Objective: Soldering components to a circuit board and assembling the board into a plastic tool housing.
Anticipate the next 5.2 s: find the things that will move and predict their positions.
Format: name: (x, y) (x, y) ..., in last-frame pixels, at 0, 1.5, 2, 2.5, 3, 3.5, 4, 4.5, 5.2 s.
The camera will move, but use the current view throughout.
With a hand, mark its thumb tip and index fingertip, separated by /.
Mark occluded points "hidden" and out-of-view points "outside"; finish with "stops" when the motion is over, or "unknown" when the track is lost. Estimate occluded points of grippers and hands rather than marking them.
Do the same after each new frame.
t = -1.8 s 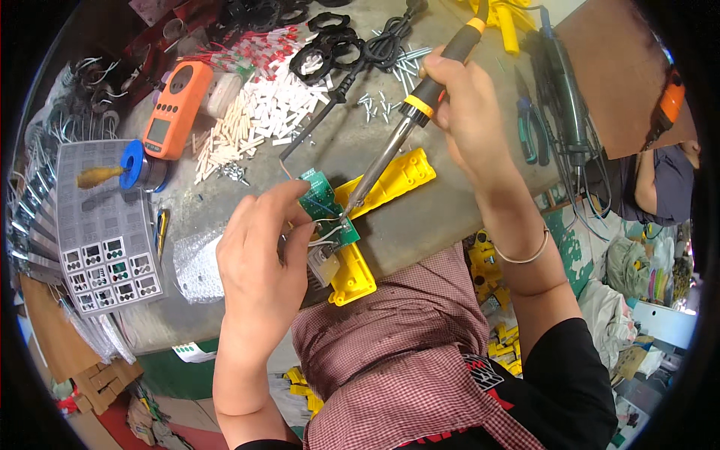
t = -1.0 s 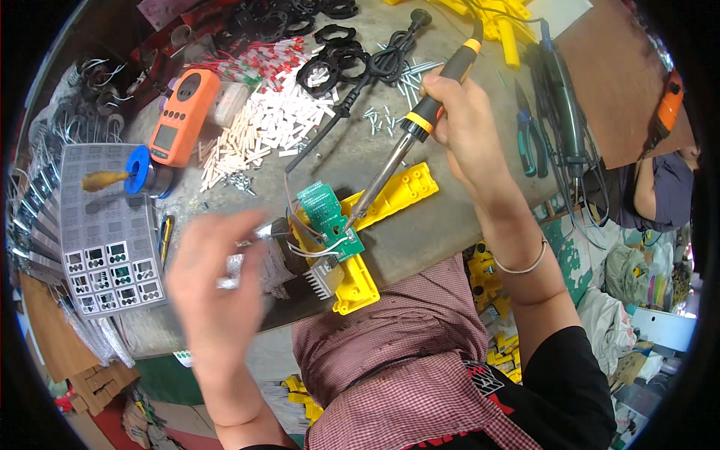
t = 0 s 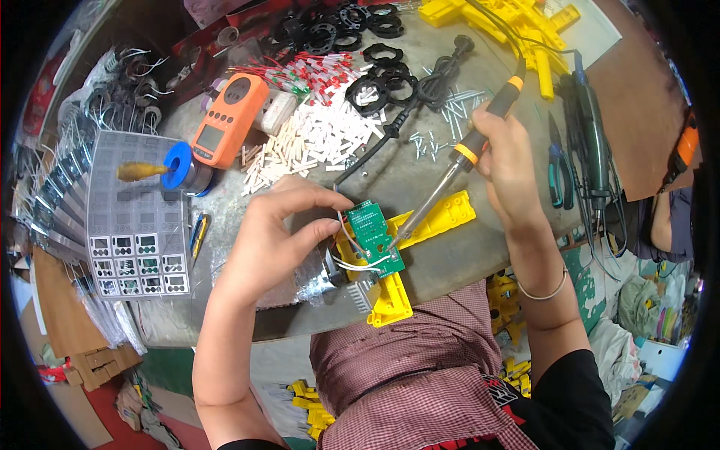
black and yellow soldering iron: (466, 153) (477, 150) (468, 153) (479, 149) (474, 154) (477, 152) (476, 153) (473, 152) outside
green circuit board: (375, 238) (377, 241) (379, 248) (379, 250) (381, 253) (382, 251) (383, 253) (383, 252) (398, 254)
left hand: (327, 232)/(343, 202) (349, 230)/(353, 216) (359, 239)/(363, 221) (359, 240)/(363, 227) (362, 243)/(364, 230) (363, 244)/(364, 231) (363, 244)/(366, 231) (366, 243)/(367, 230) (381, 239)/(384, 231)
right hand: (477, 110)/(473, 121) (485, 108)/(481, 114) (475, 111)/(476, 121) (486, 106)/(484, 117) (486, 108)/(480, 118) (488, 109)/(481, 118) (486, 109)/(480, 119) (484, 110)/(481, 119) (281, 8)/outside

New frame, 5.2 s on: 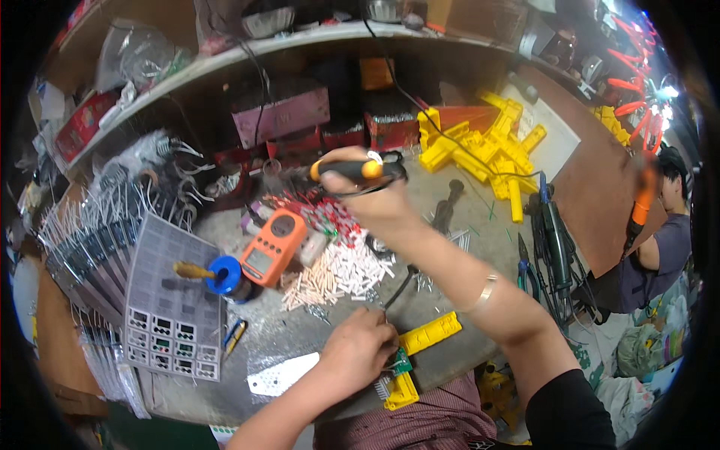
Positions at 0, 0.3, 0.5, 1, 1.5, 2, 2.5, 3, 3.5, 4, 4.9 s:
black and yellow soldering iron: (343, 171) (275, 194) (277, 203) stops
green circuit board: (399, 360) (393, 365) (389, 363) (368, 353) (368, 353) (368, 353) (368, 353) (363, 381) stops
yellow plastic tool housing: (412, 346) (412, 346) (412, 346) (412, 346) (412, 346) (412, 346) (412, 346) (382, 369) (383, 377) (385, 374) (376, 365)
bubble-wrapped metal blade: (290, 375) (290, 375) (290, 375) (318, 371) (304, 373) (291, 384) (280, 385) stops
black bundled power cord: (441, 219) (441, 219) (441, 219) (430, 227) (423, 215) (514, 267) (493, 290) stops
left hand: (389, 349)/(391, 343) (383, 353)/(387, 349) (382, 352)/(384, 347) (336, 396)/(333, 351) (329, 391)/(332, 347) (315, 403)/(314, 358) (360, 407)/(350, 385) (360, 427)/(338, 403) (356, 432)/(343, 406) stops
right hand: (328, 178)/(327, 166) (291, 204)/(276, 177) (351, 205)/(336, 193) (425, 212)/(426, 206) (414, 198)/(418, 191) (512, 252)/(523, 250) (389, 379)/(366, 333) (381, 407)/(368, 361) (380, 404)/(365, 363) (380, 405)/(365, 365) (383, 400)/(368, 367)

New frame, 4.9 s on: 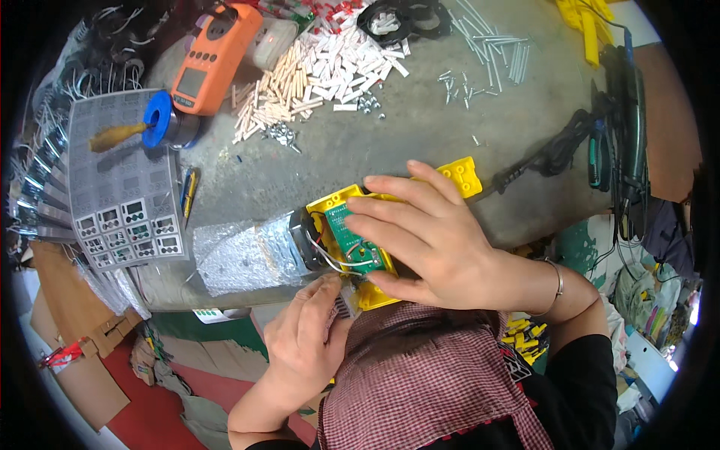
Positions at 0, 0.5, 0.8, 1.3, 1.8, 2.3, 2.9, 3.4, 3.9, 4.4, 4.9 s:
green circuit board: (353, 237) (353, 235) (353, 237) (357, 236) (359, 228) (346, 247) (346, 247) (346, 247) (346, 247) (345, 252) (357, 247)
yellow plastic tool housing: (371, 225) (373, 220) (372, 205) (382, 211) (380, 204) (368, 220) (368, 220) (368, 220) (368, 220) (368, 220) (372, 216)
dark green electric screwdriver: (634, 141) (634, 141) (634, 141) (634, 141) (634, 141) (636, 111) (682, 152) (597, 347) (566, 407) (555, 360) (503, 392)
small screw: hidden hidden hidden hidden hidden hidden hidden (306, 267) (302, 284) (322, 306) hidden
left hand: (345, 319)/(332, 283) (349, 313)/(337, 274) (354, 286)/(329, 240) (340, 265)/(334, 229) (336, 262)/(336, 218) (246, 175)/(243, 158) (263, 129)/(255, 119) (293, 272)/(309, 253) (300, 294)/(300, 271) (315, 246)/(299, 181) (320, 237)/(339, 173)
right hand: (381, 275)/(361, 225) (389, 258)/(371, 227) (387, 257)/(375, 231) (387, 261)/(379, 242) (404, 241)/(393, 225) (632, 134)/(643, 125) (678, 135)/(669, 115) unknown

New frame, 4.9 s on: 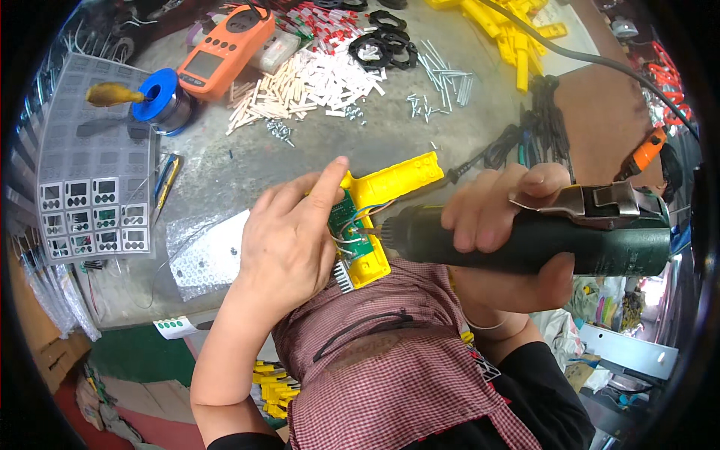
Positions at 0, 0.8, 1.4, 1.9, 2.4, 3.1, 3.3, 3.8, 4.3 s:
green circuit board: (350, 227) (349, 226) (348, 226) (339, 230) (365, 253) hidden hidden hidden hidden
yellow plastic tool housing: (367, 196) (359, 199) (359, 199) (366, 204) (384, 225) (283, 198) (276, 190) (273, 193) (265, 195)
bubble-wrapped metal blade: (214, 252) (214, 252) (214, 252) (242, 248) (262, 270) (222, 267) (222, 261) (222, 265) (221, 271)
black bundled power cord: (502, 147) (502, 147) (502, 147) (502, 147) (512, 156) outside outside (338, 44) (340, 41)
dark green electric screwdriver: (529, 238) (437, 291) (362, 197) (566, 121) (554, 115) stops
left hand: (310, 225)/(342, 158) (317, 221)/(335, 161) (317, 225)/(334, 168) (269, 284)/(239, 226) (289, 292)/(260, 266) (211, 246)/(204, 239) (217, 247)/(206, 235) (227, 252)/(212, 232) (228, 254)/(211, 234)
right hand: (596, 273)/(525, 166) (484, 395)/(461, 227) (512, 243)/(423, 164) (562, 126)/(577, 106) (527, 126)/(542, 139) outside (182, 4)/outside (265, 1)/(259, 1) (270, 15)/(261, 12)

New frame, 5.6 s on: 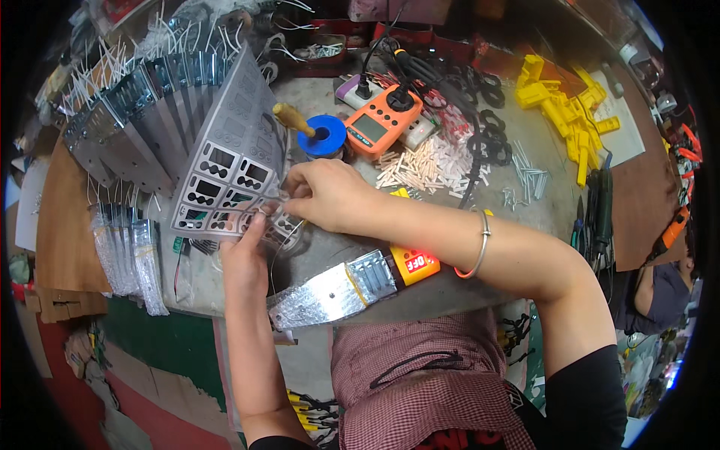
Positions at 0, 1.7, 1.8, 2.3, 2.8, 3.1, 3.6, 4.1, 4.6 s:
yellow plastic tool housing: (412, 254) (412, 254) (412, 254) (409, 236) stops
grey display panel sticker: (276, 206) (423, 258) (418, 259) stops
left hand: (259, 214)/(256, 197) (390, 301)/(389, 278) (394, 306)/(400, 285) (397, 307)/(403, 284) (389, 304)/(400, 287) (389, 302)/(398, 282) (384, 302)/(397, 280) (378, 304)/(396, 280) (378, 305)/(397, 280)
right hand: (290, 211)/(297, 196) (438, 252)/(445, 261) (432, 252)/(439, 262) (432, 255)/(440, 263) (426, 256)/(439, 265) (423, 254)/(435, 266) (421, 251)/(430, 265) (422, 252)/(432, 269) (428, 255)/(437, 275)

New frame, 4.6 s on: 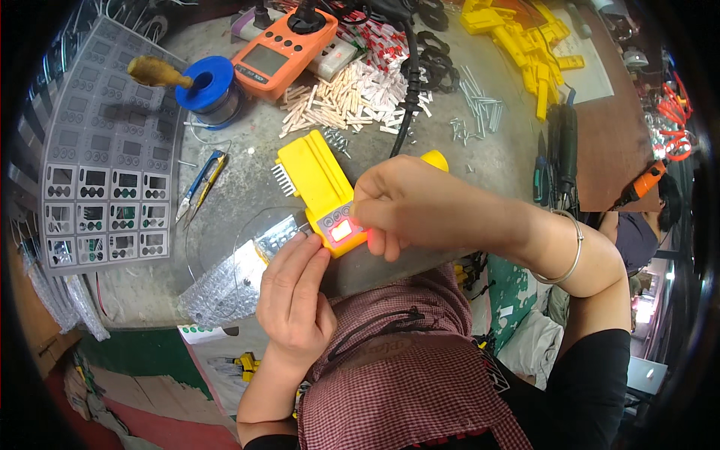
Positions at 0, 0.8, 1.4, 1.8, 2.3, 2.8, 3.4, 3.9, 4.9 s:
yellow plastic tool housing: (331, 196) (333, 197) (333, 196) (333, 196) (333, 197) (343, 207) (304, 259) (304, 259) (356, 210)
bubble-wrapped metal blade: (238, 277) (238, 277) (238, 277) (238, 277) (238, 277) (238, 277) (238, 277) (238, 277) (262, 272)
black bundled power cord: (385, 9) (385, 9) (385, 9) (385, 9) (385, 9) (385, 9) (385, 9) (385, 9) (380, 69)
grey display panel sticker: (339, 226) (341, 227) (339, 224) (342, 226) (343, 225) (349, 230) (303, 281) (303, 281) (350, 236)
white sheet of green dot stickers: (200, 333) (200, 333) (200, 333) (200, 333) (200, 333) (200, 333) (213, 344) (226, 333) (203, 343)
left hand: (308, 283)/(323, 252) (323, 277)/(337, 245) (310, 269)/(320, 231) (306, 271)/(322, 225) (310, 267)/(327, 224) (336, 309)/(331, 282) (231, 329)/(220, 308) (231, 322)/(222, 307) (297, 286)/(253, 231)
right hand: (358, 216)/(374, 239) (361, 214)/(377, 211) (359, 214)/(382, 193) (352, 212)/(374, 195) (352, 203)/(375, 196) (387, 206)/(387, 188) (238, 328)/(222, 322) (227, 318)/(221, 313) (306, 11)/outside

